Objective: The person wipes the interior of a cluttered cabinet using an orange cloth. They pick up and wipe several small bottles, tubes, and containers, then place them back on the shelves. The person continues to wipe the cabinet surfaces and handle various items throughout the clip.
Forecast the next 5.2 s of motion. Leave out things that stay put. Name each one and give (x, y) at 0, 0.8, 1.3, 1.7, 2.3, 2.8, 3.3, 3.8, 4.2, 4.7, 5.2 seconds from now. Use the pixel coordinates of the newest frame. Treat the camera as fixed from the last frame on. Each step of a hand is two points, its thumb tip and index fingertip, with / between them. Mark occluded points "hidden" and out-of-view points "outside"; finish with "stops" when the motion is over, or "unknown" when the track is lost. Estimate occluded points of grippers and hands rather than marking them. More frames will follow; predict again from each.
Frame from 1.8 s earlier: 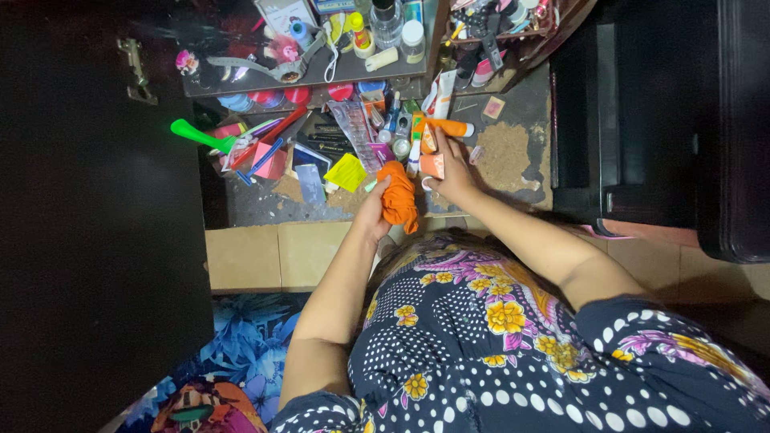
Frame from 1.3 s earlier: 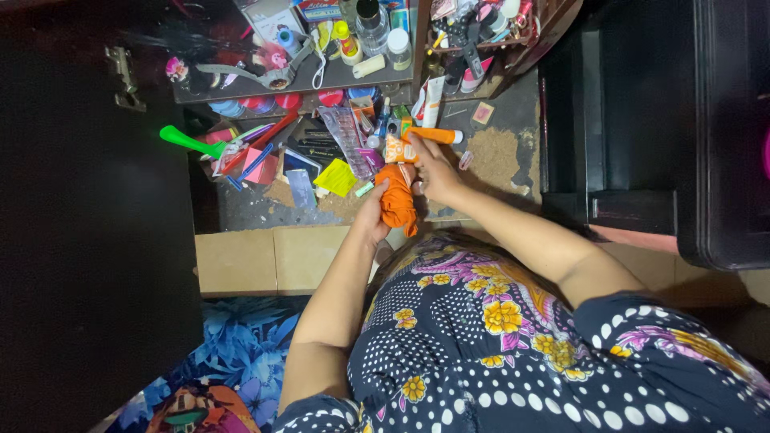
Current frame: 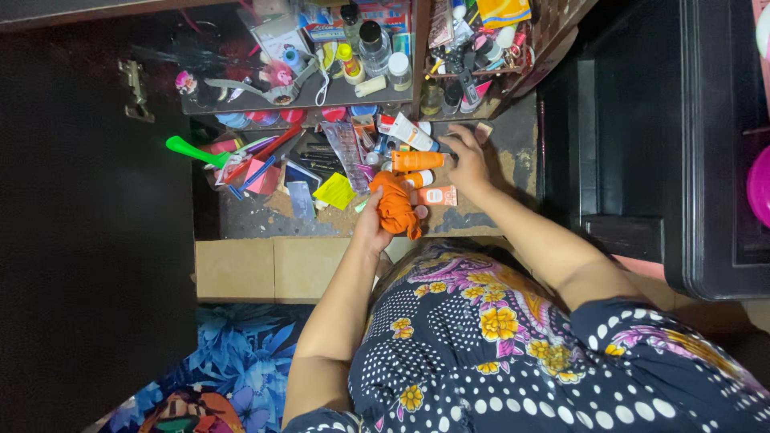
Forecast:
orange cloth: (396, 206) (392, 204) (405, 193) (413, 191) (418, 196) (423, 194) (419, 195) (424, 195) (412, 193) (385, 196) (411, 190)
pink and white tube: (473, 96) (465, 108) (460, 115) (466, 129) (478, 152) (481, 141) stops
grey spray bottle: hidden hidden hidden hidden (488, 122) (526, 104) (519, 124) (529, 120) stops
glass bottle with gold cap: (431, 99) (431, 99) (431, 99) (431, 99) (431, 99) (431, 99) (431, 99) (431, 99) (431, 99) (443, 111) (458, 127)
left hand: (379, 187)/(397, 181) (375, 185)/(393, 176) (390, 171)/(410, 162) (398, 170)/(417, 166) (405, 171)/(422, 169) (411, 170)/(427, 168) (406, 171)/(423, 169) (412, 171)/(428, 171) (398, 172)/(415, 169) (368, 177)/(388, 171) (398, 172)/(416, 168)
right hand: (447, 158)/(440, 136) (441, 100)/(454, 73) (454, 79)/(453, 81) (467, 130)/(447, 111) (483, 139)/(472, 124) (527, 112)/(523, 95) (542, 109)/(550, 65) (519, 127)/(554, 73) (438, 134)/(440, 97) (424, 102)/(431, 86) (465, 135)/(465, 116)

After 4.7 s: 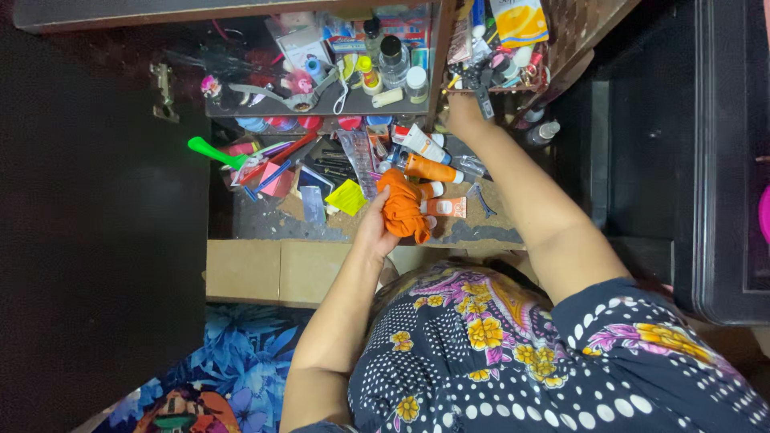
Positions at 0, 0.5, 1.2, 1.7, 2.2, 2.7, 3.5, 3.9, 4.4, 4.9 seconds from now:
orange cloth: (402, 207) (428, 203) (450, 205) (449, 205) (442, 204) (412, 197) (428, 199) (436, 199) (405, 197) (394, 197)
white bottle with yellow cap: hidden (490, 113) (550, 160) (566, 159) (559, 156) (545, 157) stops
glass bottle with gold cap: (464, 126) (477, 142) (541, 189) (548, 191) hidden hidden hidden (547, 188) stops
white Herocyn powder container: hidden hidden hidden hidden hidden hidden (512, 175) (513, 197) (502, 202) (502, 202)
left hand: (386, 188)/(406, 183) (415, 184)/(433, 181) (441, 181)/(460, 181) (439, 181)/(456, 183) (432, 180)/(450, 180) (397, 177)/(417, 172) (414, 176)/(432, 174) (423, 177)/(442, 173) (388, 176)/(409, 173) (375, 179)/(394, 174)
right hand: (443, 116)/(451, 100) (485, 151)/(485, 133) (550, 190)/(543, 173) (566, 197)/(555, 186) (531, 192)/(531, 169) (472, 96)/(475, 68) (516, 199)/(524, 158) (518, 218)/(520, 180) (446, 109)/(453, 99) (455, 106)/(473, 94)

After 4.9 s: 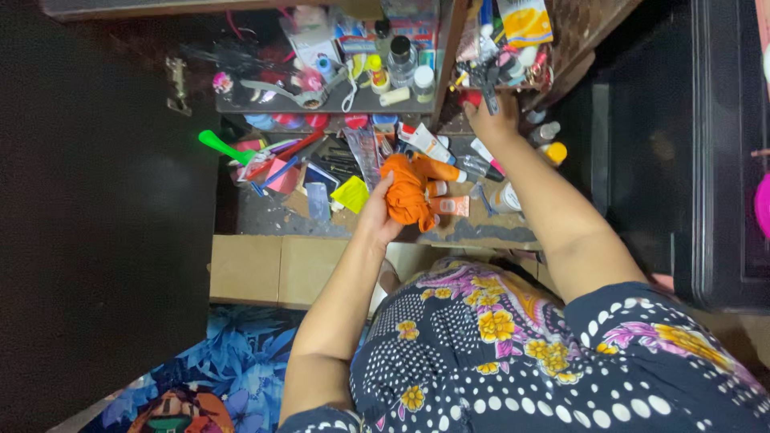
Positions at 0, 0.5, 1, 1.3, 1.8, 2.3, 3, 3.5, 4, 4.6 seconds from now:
orange cloth: (408, 192) (420, 202) (447, 211) (460, 213) (453, 211) (418, 197) (389, 207) (426, 196) (443, 205) (461, 123)
red bottle with rounded cap: (473, 99) (487, 160) (543, 243) (565, 220) (557, 218) (566, 211) stops
large orange tube with white pattern: hidden hidden hidden hidden hidden hidden hidden (474, 142) (435, 163) (385, 171)
left hand: (391, 174)/(408, 170) (406, 183)/(425, 178) (436, 190)/(458, 187) (452, 187)/(468, 186) (444, 188)/(464, 186) (404, 177)/(424, 176) (371, 195)/(362, 174) (418, 168)/(423, 159) (427, 171)/(440, 160) (381, 180)/(388, 171)
right hand: (467, 106)/(485, 96) (485, 180)/(502, 142) (546, 262)/(549, 225) (565, 242)/(581, 209) (552, 243)/(582, 193) (467, 147)/(472, 115) (457, 102)/(458, 95) (493, 138)/(494, 130) (438, 212)/(450, 165) (464, 115)/(470, 114)

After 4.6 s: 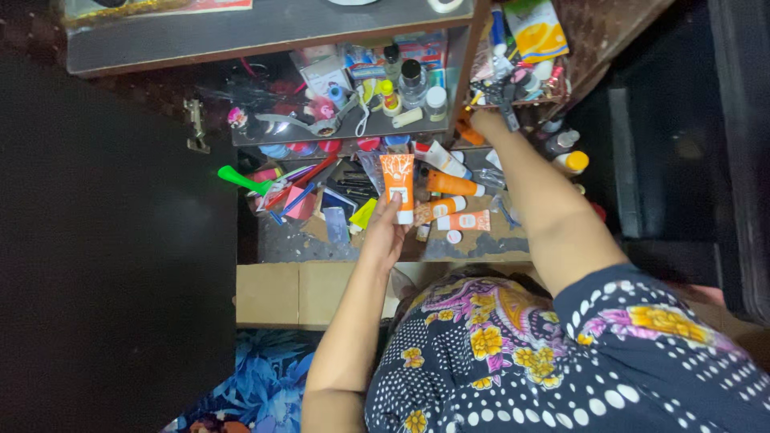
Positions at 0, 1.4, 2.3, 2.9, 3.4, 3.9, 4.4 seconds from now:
orange cloth: (469, 131) (486, 133) (462, 128) (446, 209) (474, 213) (477, 206) (507, 229)
large orange tube with white pattern: (398, 186) (381, 183) (386, 194) (417, 196) (445, 197) (455, 213) (459, 199)
left hand: (395, 195)/(401, 186) (378, 194)/(389, 187) (380, 203)/(393, 195) (453, 219)/(447, 191) (460, 228)/(461, 205) (456, 226)/(459, 206) (457, 216)/(456, 194)
right hand: (472, 123)/(478, 121) (473, 135)/(471, 133) (465, 131)/(466, 132) (458, 208)/(454, 175) (481, 208)/(479, 182) (479, 196)/(478, 178) (485, 206)/(487, 189)

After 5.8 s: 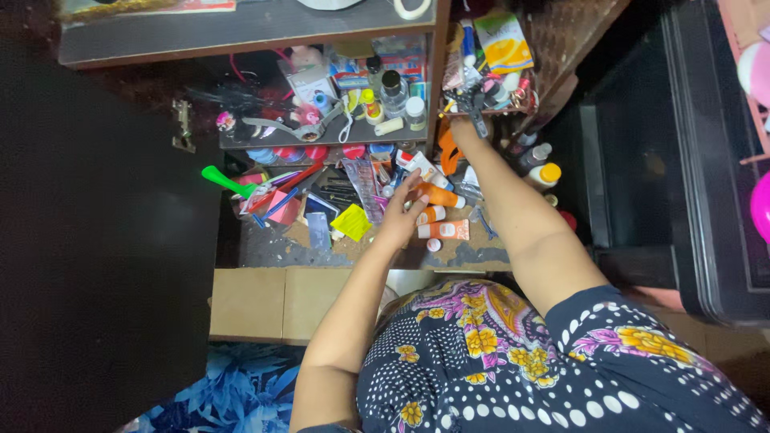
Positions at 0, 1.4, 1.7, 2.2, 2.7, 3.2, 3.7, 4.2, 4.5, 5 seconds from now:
orange cloth: (449, 147) (504, 275) (507, 299) (459, 240) (450, 221) (444, 205) (441, 174) (453, 200) (421, 224) (421, 204)
white Herocyn powder container: hidden (531, 220) (495, 241) (469, 240) (445, 239) (439, 249) (428, 219) (434, 228) (420, 222) (416, 224)
left hand: (426, 201)/(418, 171) (468, 237)/(472, 212) (483, 253)/(489, 209) (481, 267)/(478, 232) (466, 249)/(459, 219) (421, 200)/(441, 188) (401, 178)/(434, 176) (415, 188)/(447, 183) (420, 192)/(430, 178) (415, 189)/(425, 169)
right hand: (445, 123)/(454, 119) (520, 230)/(522, 205) (501, 264)/(496, 224) (457, 229)/(460, 214) (446, 225)/(443, 207) (436, 205)/(435, 182) (428, 179)/(435, 143) (445, 179)/(450, 144) (414, 247)/(416, 210) (419, 224)/(424, 189)

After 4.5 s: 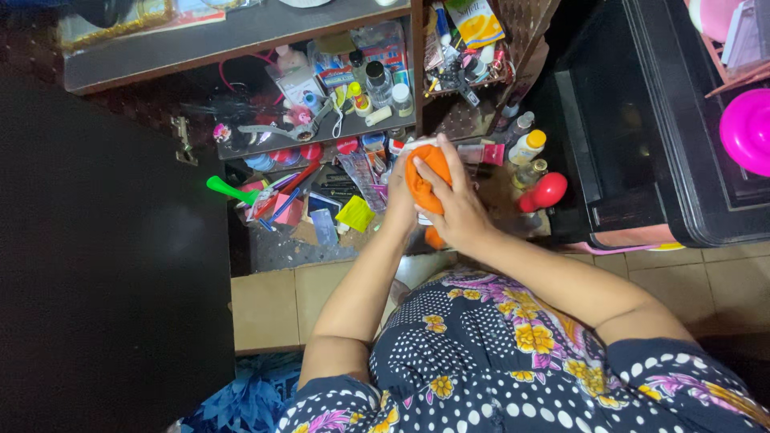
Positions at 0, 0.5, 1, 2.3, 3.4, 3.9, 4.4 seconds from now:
orange cloth: (427, 178) (424, 162) (432, 167) (507, 196) (454, 124) (454, 131) (488, 201)
white Herocyn powder container: (425, 183) (422, 184) (421, 184) (436, 163) hidden hidden hidden
left hand: (420, 156)/(427, 144) (416, 153)/(422, 136) (398, 152)/(426, 143) (454, 180)/(430, 145) (402, 171)/(377, 140) (412, 176)/(391, 146) (459, 184)/(451, 150)
right hand: (424, 203)/(421, 162) (425, 182)/(425, 146) (424, 164)/(427, 137) (487, 157)/(486, 157) (443, 93)/(457, 95) (444, 101)/(457, 103) (479, 171)/(492, 131)

